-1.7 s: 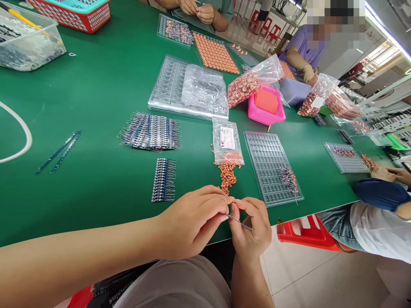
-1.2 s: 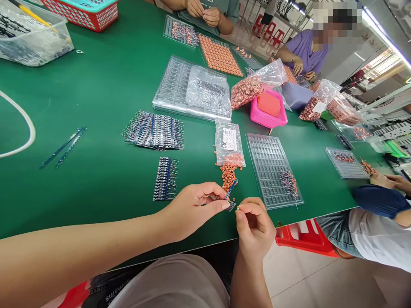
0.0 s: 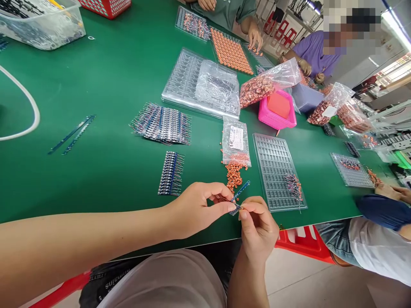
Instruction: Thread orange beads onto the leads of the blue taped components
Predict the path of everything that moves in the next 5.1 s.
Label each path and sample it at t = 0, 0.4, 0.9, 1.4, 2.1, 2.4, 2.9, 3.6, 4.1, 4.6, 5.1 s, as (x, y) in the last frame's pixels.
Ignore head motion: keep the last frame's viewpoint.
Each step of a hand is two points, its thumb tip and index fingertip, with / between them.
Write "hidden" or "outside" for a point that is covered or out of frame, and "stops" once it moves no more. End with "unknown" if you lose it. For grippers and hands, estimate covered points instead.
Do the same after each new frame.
blue taped component strip: (237, 199) (235, 204) (235, 208) (234, 209) (233, 212) (233, 212) (234, 202) (239, 228) (232, 185) (229, 181) (231, 187)
orange bead: (241, 207) (240, 212) (238, 215) hidden hidden hidden hidden hidden hidden hidden hidden
left hand: (237, 205)/(234, 209) (236, 207)/(232, 214) (235, 209)/(231, 219) (232, 210)/(227, 219) (231, 212)/(227, 225) (230, 211)/(226, 223) (231, 203)/(229, 209) (229, 222)/(228, 235) (230, 190)/(226, 197) (229, 186)/(227, 192) (230, 191)/(228, 195)
right hand: (242, 209)/(241, 210) (240, 213)/(238, 212) (238, 216)/(234, 215) (236, 215)/(235, 214) (234, 220)/(235, 216) (234, 219)/(234, 216) (239, 211)/(237, 206) (243, 229)/(239, 228) (307, 184)/(304, 184) (243, 207)/(237, 201) (240, 199)/(235, 201)

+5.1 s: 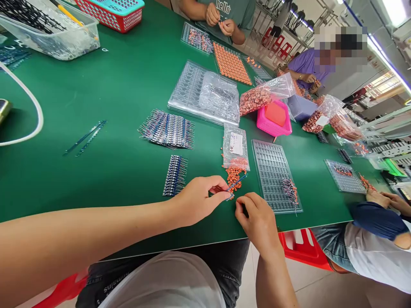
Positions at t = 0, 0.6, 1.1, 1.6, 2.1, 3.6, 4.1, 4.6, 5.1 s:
blue taped component strip: (232, 190) (239, 213) (237, 213) (244, 233) (243, 227) (235, 211) (236, 209) (234, 196) (235, 199)
left hand: (231, 193)/(229, 198) (236, 214)/(236, 217) (235, 213)/(236, 218) (232, 217)/(242, 225) (230, 217)/(240, 222) (232, 212)/(234, 214) (232, 212)/(233, 215) (236, 202)/(232, 205) (237, 204)/(232, 208)
right hand: (240, 202)/(235, 204) (244, 207)/(242, 208) (244, 208)/(243, 208) (243, 209)/(240, 209) (239, 210)/(239, 213) (242, 206)/(243, 203) (241, 207)/(240, 203) (238, 210)/(239, 207) (238, 212)/(240, 209)

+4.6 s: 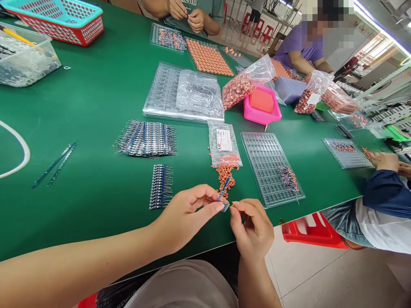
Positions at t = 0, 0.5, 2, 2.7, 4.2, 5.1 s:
blue taped component strip: (223, 197) (226, 199) (226, 205) (226, 208) (226, 213) (225, 213)
orange bead: (232, 204) (233, 205) (232, 212) (232, 214) hidden hidden
left hand: (226, 203)/(222, 206) (227, 205)/(223, 209) (228, 211)/(222, 216) (228, 211)/(222, 218) (223, 217)/(222, 226) (221, 217)/(219, 227)
right hand: (233, 209)/(232, 207) (233, 211)/(233, 209) (233, 214)/(231, 216) (232, 215)/(231, 217) (229, 221)/(228, 218) (228, 220)/(226, 219)

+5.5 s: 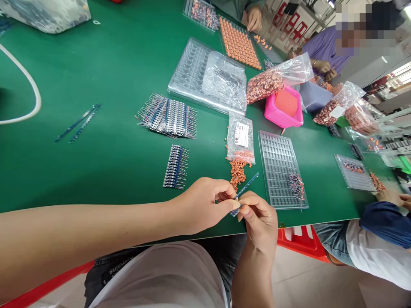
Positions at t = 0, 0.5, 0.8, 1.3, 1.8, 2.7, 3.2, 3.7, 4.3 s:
blue taped component strip: (238, 199) (239, 195) (238, 201) (242, 206) (231, 173) (235, 182) (241, 194) stops
left hand: (238, 203)/(233, 210) (236, 203)/(238, 199) (237, 202)/(229, 211) (239, 208)/(234, 215) (233, 178)/(228, 185) (235, 186)/(234, 190) (243, 203)/(239, 205) (244, 199)/(237, 201) (244, 202)/(236, 201)
right hand: (242, 207)/(239, 205) (244, 205)/(242, 201) (245, 208)/(240, 206) (287, 201)/(281, 198) (292, 186)/(292, 181) (241, 195)/(238, 198) (248, 204)/(249, 201) (246, 204)/(247, 200) (244, 205)/(245, 201)

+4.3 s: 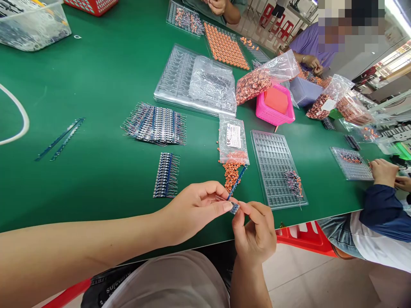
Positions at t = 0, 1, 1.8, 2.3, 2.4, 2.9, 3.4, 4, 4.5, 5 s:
blue taped component strip: (232, 197) (244, 231) (235, 201) (234, 199) (234, 199) (234, 200) (234, 201) (233, 203) stops
left hand: (236, 206)/(228, 206) (225, 217)/(238, 223) (231, 206)/(231, 210) (232, 203)/(228, 208) (232, 203)/(228, 208) (228, 202)/(228, 208) (229, 203)/(227, 209) (231, 207)/(228, 212) (232, 206)/(230, 211) (232, 207)/(229, 215)
right hand: (240, 208)/(239, 205) (240, 206)/(241, 208) (244, 209)/(244, 213) (238, 210)/(239, 212) stops

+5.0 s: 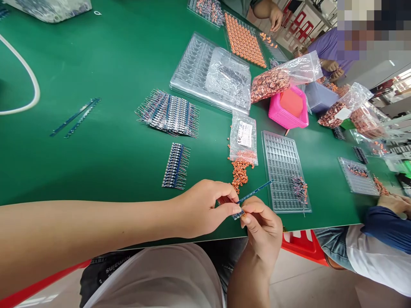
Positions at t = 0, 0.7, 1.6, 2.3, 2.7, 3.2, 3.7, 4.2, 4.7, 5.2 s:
blue taped component strip: (242, 204) (241, 210) (242, 208) (245, 203) (246, 218) (236, 173) (235, 170) (236, 173) (246, 205) (246, 208)
orange bead: hidden hidden hidden hidden hidden hidden (238, 194) (244, 199) (250, 206) hidden
left hand: (241, 206)/(236, 214) (237, 213)/(233, 222) (238, 208)/(234, 215) (237, 205)/(235, 210) (237, 212)/(234, 222) (237, 180)/(231, 185) (235, 175)/(230, 180) (234, 179)/(231, 183) (242, 208)/(244, 213) (239, 211)/(242, 215)
right hand: (243, 214)/(243, 211) (241, 220)/(241, 217) (241, 216)/(241, 213) (246, 209)/(245, 205) (263, 223)/(257, 219) (305, 189)/(303, 185) (243, 199)/(238, 194) (241, 194)/(238, 197) (251, 208)/(250, 209) (250, 208)/(251, 209)

